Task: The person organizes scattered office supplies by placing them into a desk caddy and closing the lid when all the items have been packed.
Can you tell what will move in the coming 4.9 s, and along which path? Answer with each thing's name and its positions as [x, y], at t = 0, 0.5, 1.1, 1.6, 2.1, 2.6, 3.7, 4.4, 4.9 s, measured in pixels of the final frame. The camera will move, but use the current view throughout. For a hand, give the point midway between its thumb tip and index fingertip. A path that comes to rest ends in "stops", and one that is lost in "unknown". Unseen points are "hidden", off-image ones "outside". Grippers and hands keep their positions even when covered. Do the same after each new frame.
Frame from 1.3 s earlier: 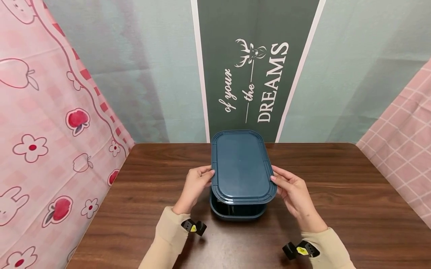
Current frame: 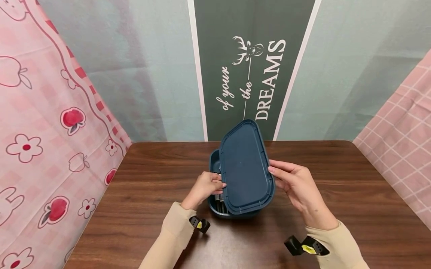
blue plastic lid: [246, 167] [248, 166] [244, 165] [245, 161] [241, 158] [238, 161] [237, 177] stops
left hand: [229, 184] [231, 183] [248, 151] [250, 148] [233, 146] [219, 151] [216, 177] [214, 180] [214, 180]
right hand: [275, 166] [274, 164] [263, 163] [250, 167] [245, 164] [269, 163] [266, 176] [264, 179] [263, 180]

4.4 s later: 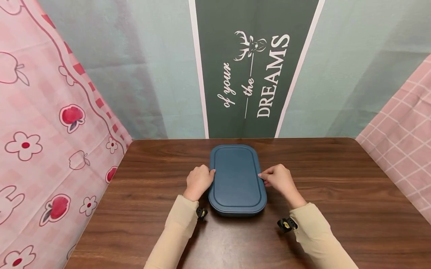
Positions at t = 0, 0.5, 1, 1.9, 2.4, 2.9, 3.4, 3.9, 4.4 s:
left hand: [216, 178] [215, 178] [216, 179] [226, 157] [230, 158] [230, 159] [230, 160] [230, 161] [234, 174]
right hand: [266, 177] [265, 178] [265, 179] [256, 158] [245, 159] unknown

